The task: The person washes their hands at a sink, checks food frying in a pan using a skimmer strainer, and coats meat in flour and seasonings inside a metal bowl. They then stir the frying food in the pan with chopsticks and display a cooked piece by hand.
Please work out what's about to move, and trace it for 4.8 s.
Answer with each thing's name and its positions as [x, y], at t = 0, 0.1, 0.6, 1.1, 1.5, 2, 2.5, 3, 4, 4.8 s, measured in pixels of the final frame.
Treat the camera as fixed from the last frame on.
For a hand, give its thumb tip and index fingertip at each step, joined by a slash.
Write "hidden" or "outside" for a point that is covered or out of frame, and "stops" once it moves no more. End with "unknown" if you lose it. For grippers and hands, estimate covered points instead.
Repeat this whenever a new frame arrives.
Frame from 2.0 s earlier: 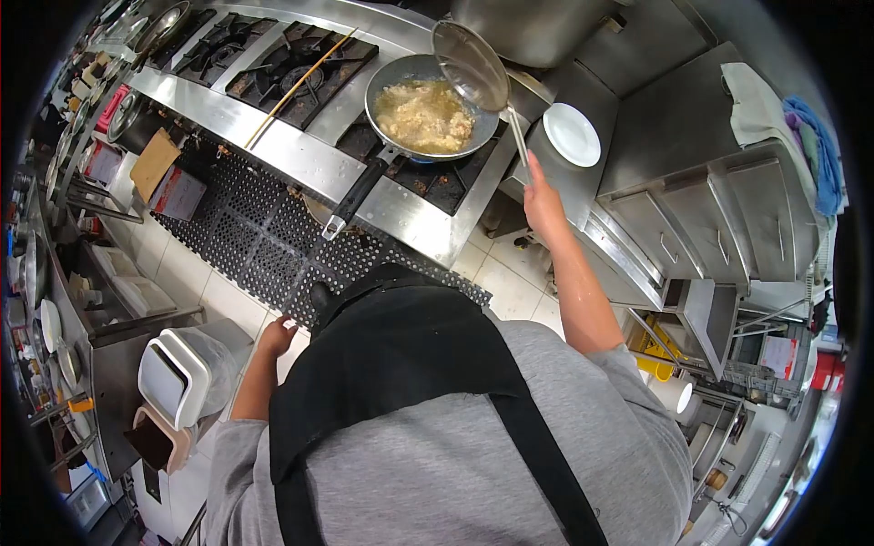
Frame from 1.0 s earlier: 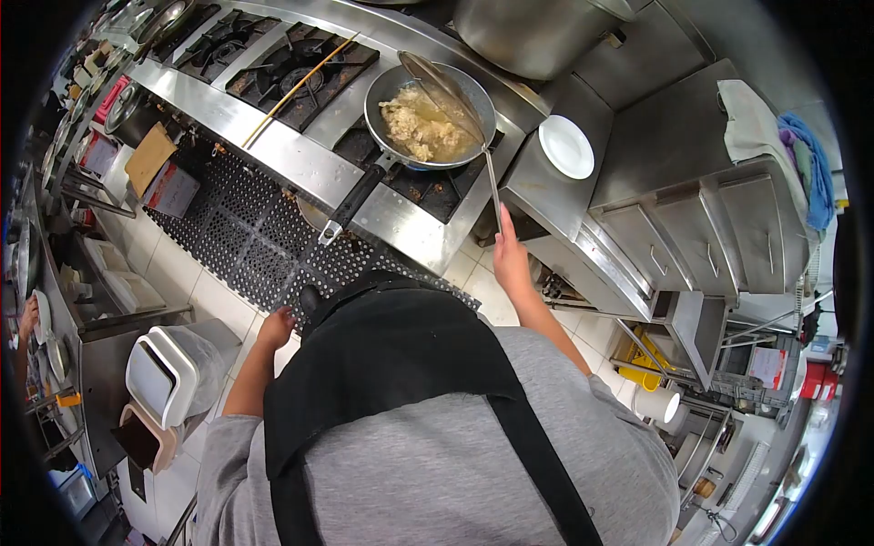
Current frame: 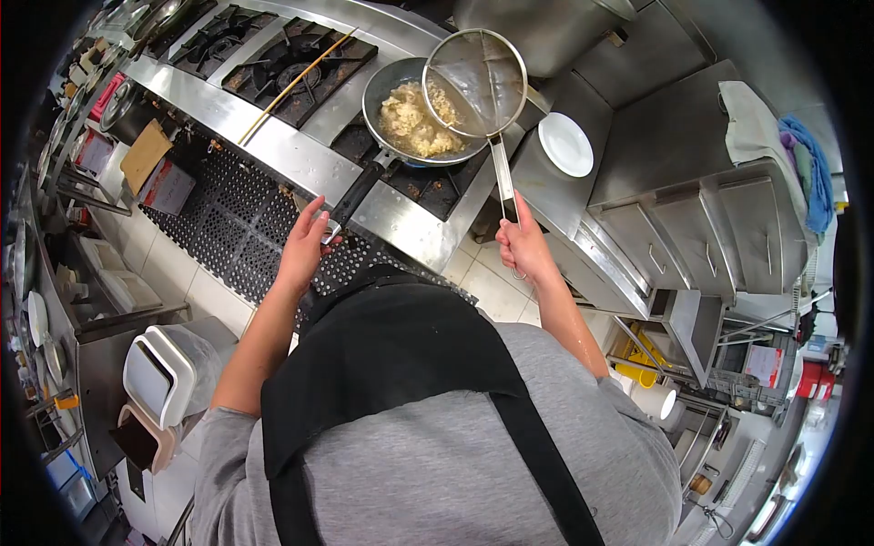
metal mesh skimmer strainer: [475, 85] [477, 81] [480, 81] [469, 89] [466, 88] [490, 82] [499, 89] [505, 78] [527, 90] [479, 80]
left hand: [326, 216]/[324, 200] [327, 217]/[325, 200] [331, 225]/[327, 205] [291, 270]/[291, 264] [263, 345]/[255, 339] [281, 318]/[274, 309] [269, 331]/[260, 322] [273, 328]/[267, 319] [272, 330]/[266, 319] [277, 368]/[270, 355]
right hand: [502, 226]/[512, 195] [503, 226]/[514, 195] [497, 212]/[510, 185] [492, 212]/[502, 185] [493, 215]/[505, 187] [505, 208]/[518, 180] [508, 221]/[520, 193] [511, 212]/[525, 185] [515, 221]/[533, 197] [491, 219]/[505, 193]

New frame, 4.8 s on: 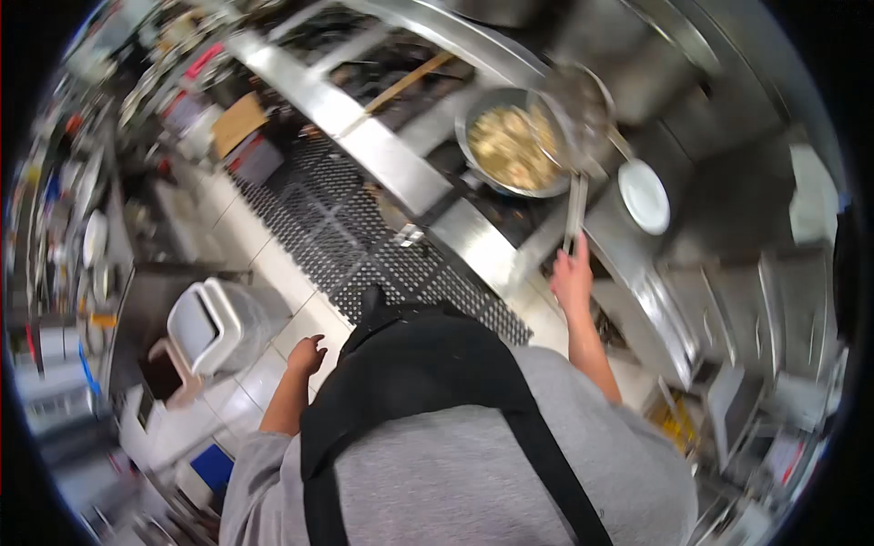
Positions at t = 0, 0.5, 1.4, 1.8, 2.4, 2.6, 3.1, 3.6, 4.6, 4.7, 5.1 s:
metal mesh skimmer strainer: [571, 120] [566, 134] [548, 136] [230, 27] outside outside outside outside [136, 70] [136, 66] [137, 62]
left hand: [326, 349]/[323, 335] [304, 357]/[301, 344] [260, 390]/[259, 381] unknown
right hand: [562, 256]/[579, 234] [550, 270]/[569, 251] [505, 243]/[526, 228] [254, 88]/[260, 83] outside outside outside outside [153, 67]/[154, 70] stops

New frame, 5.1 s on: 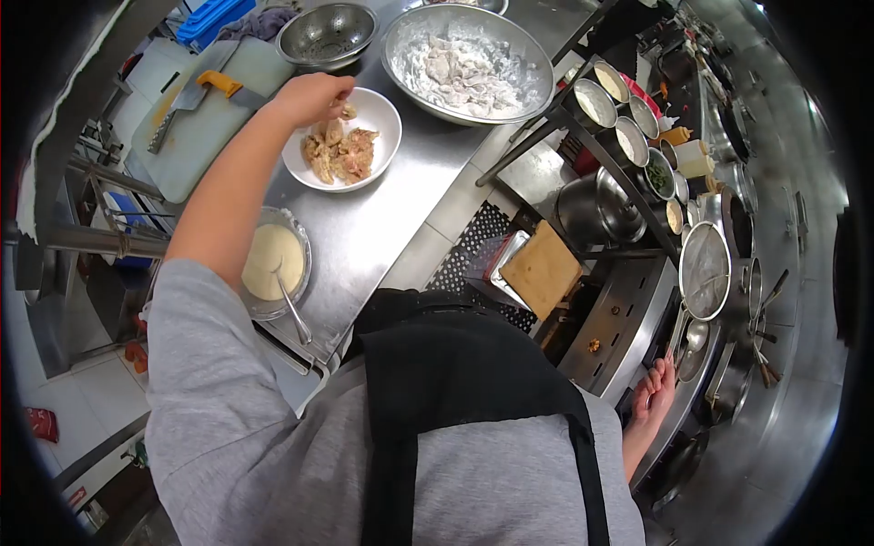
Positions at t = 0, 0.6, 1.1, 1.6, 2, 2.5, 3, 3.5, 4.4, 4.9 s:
metal mesh skimmer strainer: [705, 272] [694, 262] [700, 254] [705, 284] [707, 284] [703, 281] [698, 274] [696, 263] [709, 330] [683, 327]
small piece of chicken: [347, 111] [389, 131] [427, 225] [514, 453] outside hidden hidden hidden outside hidden
left hand: [333, 111]/[337, 98] [360, 141]/[367, 103] outside outside outside outside outside outside outside outside
right hand: [671, 362]/[670, 347] [660, 347]/[658, 333] [663, 347]/[663, 332] [665, 361]/[665, 347] [666, 360]/[667, 347] [664, 357]/[664, 345] [664, 354]/[662, 341] [665, 345]/[663, 332] [657, 394]/[659, 383] [638, 401]/[641, 387]

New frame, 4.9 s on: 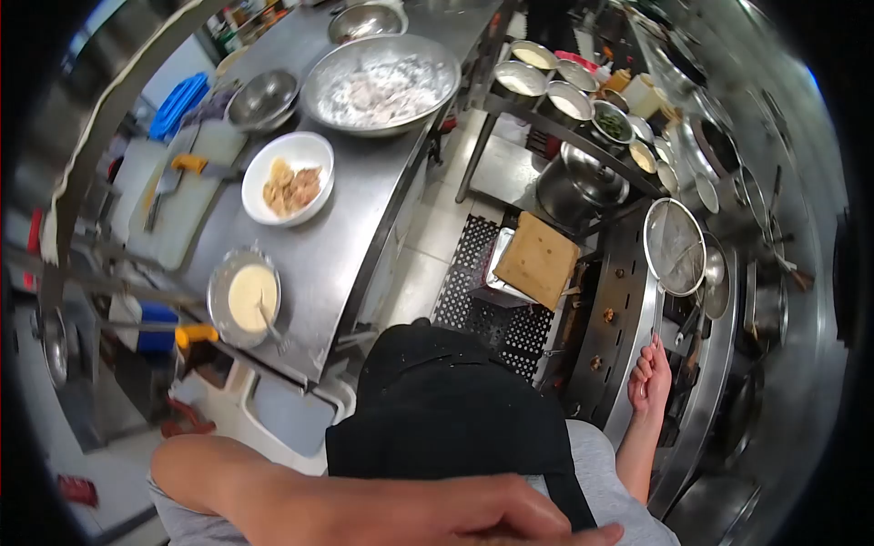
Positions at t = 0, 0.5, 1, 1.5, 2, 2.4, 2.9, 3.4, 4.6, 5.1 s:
metal mesh skimmer strainer: [675, 248] [643, 262] [658, 376] [607, 507] outside outside outside outside outside outside
left hand: outside/[615, 529] outside [183, 442]/[238, 416] [332, 465]/[344, 443] [313, 450]/[322, 435] [377, 515]/[411, 506] [368, 462]/[400, 463] [389, 514]/[411, 501] [356, 527]/[368, 513] [354, 530]/[372, 522]
right hand: [655, 345]/[654, 331] [642, 365]/[637, 351] [601, 486]/[605, 468] outside outside outside outside outside outside outside

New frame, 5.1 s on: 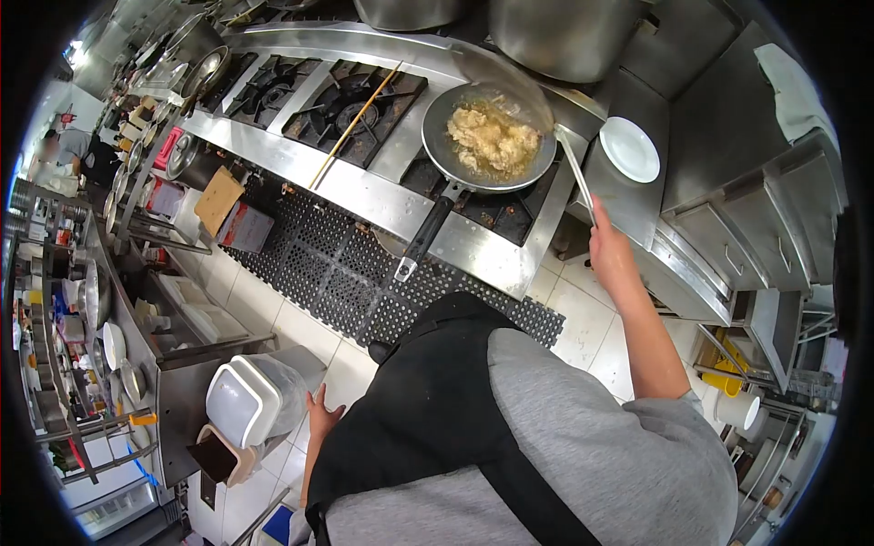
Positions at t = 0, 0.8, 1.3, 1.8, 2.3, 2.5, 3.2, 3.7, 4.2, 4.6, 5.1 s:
metal mesh skimmer strainer: [505, 90] [506, 108] [484, 120] [514, 109] [480, 116] [518, 95] [496, 111] [501, 100] [516, 89] [501, 100] [520, 105]
left hand: [342, 410]/[324, 386] [355, 410]/[334, 385] [357, 406]/[336, 381] [354, 399]/[337, 377] [357, 402]/[337, 377] [348, 398]/[335, 373] [351, 398]/[331, 374] [354, 397]/[341, 373] stops
right hand: [596, 234]/[594, 195] [570, 234]/[572, 203] [582, 256]/[579, 219] [572, 233]/[575, 204] [583, 241]/[577, 203] [595, 224]/[593, 186] [572, 247]/[569, 215] [589, 246]/[589, 208] [593, 229]/[595, 192] [586, 253]/[587, 218] [583, 237]/[586, 201]

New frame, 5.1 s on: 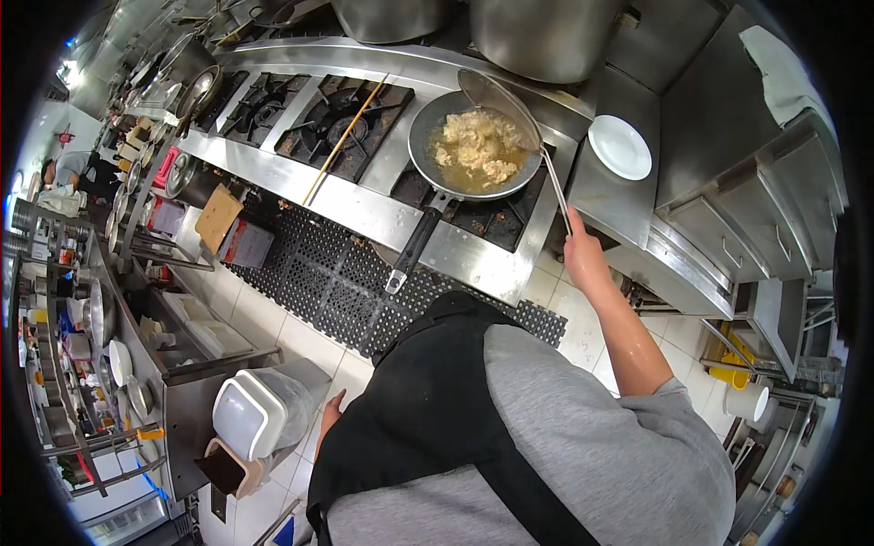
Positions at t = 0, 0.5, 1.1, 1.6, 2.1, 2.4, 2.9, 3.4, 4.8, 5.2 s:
metal mesh skimmer strainer: [501, 111] [472, 122] [483, 115] [462, 123] [466, 117] [492, 112] [477, 129] [454, 131] [467, 137] [467, 134]
right hand: [572, 240]/[574, 203] [561, 247]/[556, 210] [574, 249]/[572, 208] [563, 250]/[559, 208] [569, 243]/[563, 202] [565, 238]/[566, 202] [568, 257]/[565, 218] [551, 256]/[546, 215] [535, 261]/[534, 255] [532, 262]/[531, 258]

